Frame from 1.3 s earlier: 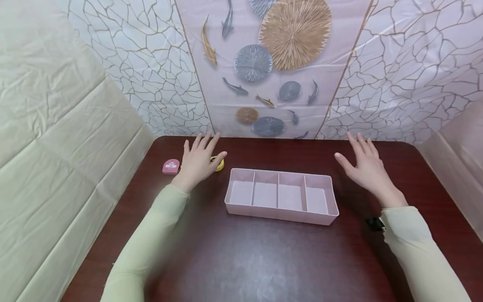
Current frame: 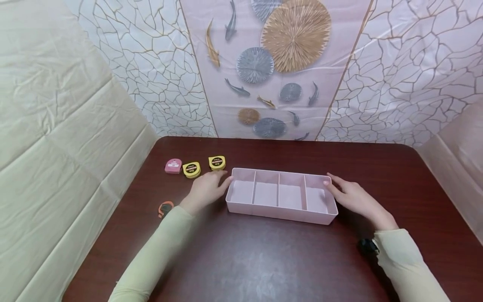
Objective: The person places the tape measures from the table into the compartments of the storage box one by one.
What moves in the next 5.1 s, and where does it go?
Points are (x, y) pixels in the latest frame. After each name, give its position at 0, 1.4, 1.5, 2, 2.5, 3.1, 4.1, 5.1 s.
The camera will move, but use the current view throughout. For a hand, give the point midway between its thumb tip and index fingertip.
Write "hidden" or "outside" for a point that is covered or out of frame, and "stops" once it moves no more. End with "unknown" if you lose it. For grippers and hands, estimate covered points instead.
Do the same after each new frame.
black and orange tape measure: (166, 210) (166, 210) (166, 210) (166, 210) hidden hidden (170, 205) (185, 189)
left hand: (235, 175) (243, 178) (243, 178) (237, 178) (207, 182) (188, 195) (187, 201) (201, 188)

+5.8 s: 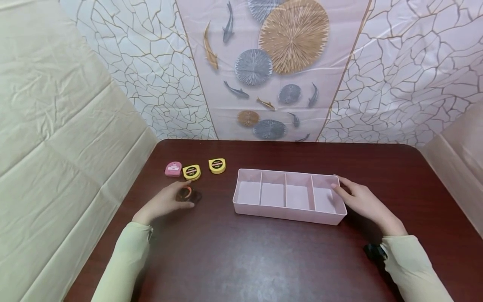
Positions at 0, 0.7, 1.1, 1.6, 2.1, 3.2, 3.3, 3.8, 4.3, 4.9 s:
black and orange tape measure: (186, 194) (186, 193) (187, 193) (187, 193) (188, 192) (188, 192) (188, 191) (186, 182) (184, 174) (179, 164)
left hand: (198, 192) (197, 193) (198, 194) (199, 193) (199, 191) (199, 193) (200, 193) (199, 185) (194, 175) (190, 163)

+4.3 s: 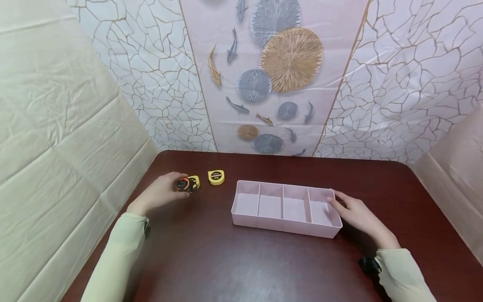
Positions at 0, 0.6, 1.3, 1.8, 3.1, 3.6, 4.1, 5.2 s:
black and orange tape measure: (183, 184) (179, 174) (176, 163) (174, 160) (180, 152) (183, 148) (192, 147) (211, 145)
left hand: (194, 185) (190, 174) (186, 164) (186, 162) (192, 154) (194, 149) (204, 149) (221, 148)

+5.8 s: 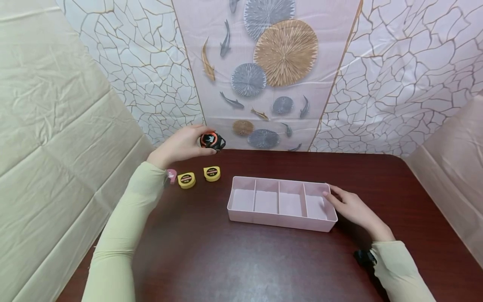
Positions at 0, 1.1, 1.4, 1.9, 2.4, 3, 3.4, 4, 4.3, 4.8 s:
black and orange tape measure: (211, 140) (219, 148) (222, 152) (226, 157) (230, 160) (233, 167) (235, 170) (237, 176) (238, 180) (240, 185)
left hand: (220, 143) (229, 150) (232, 154) (235, 159) (239, 163) (242, 169) (244, 172) (246, 178) (247, 181) (248, 185)

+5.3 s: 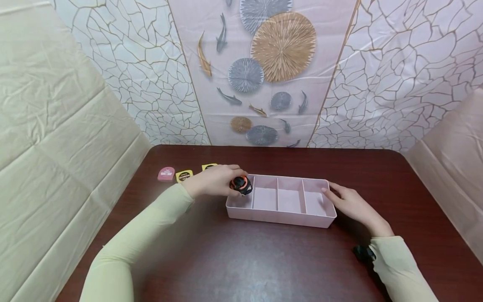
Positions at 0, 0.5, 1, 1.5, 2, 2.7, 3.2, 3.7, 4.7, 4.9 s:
black and orange tape measure: (240, 184) (242, 187) (242, 189) (244, 188) (244, 190) (245, 193) stops
left hand: (248, 185) (250, 188) (251, 189) (252, 189) (251, 190) stops

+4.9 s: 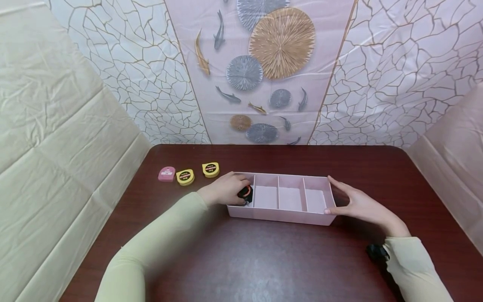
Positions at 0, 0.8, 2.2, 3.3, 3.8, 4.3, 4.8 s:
left hand: (253, 193) (253, 192) (240, 160) (223, 147) (205, 137) (195, 135) (186, 136)

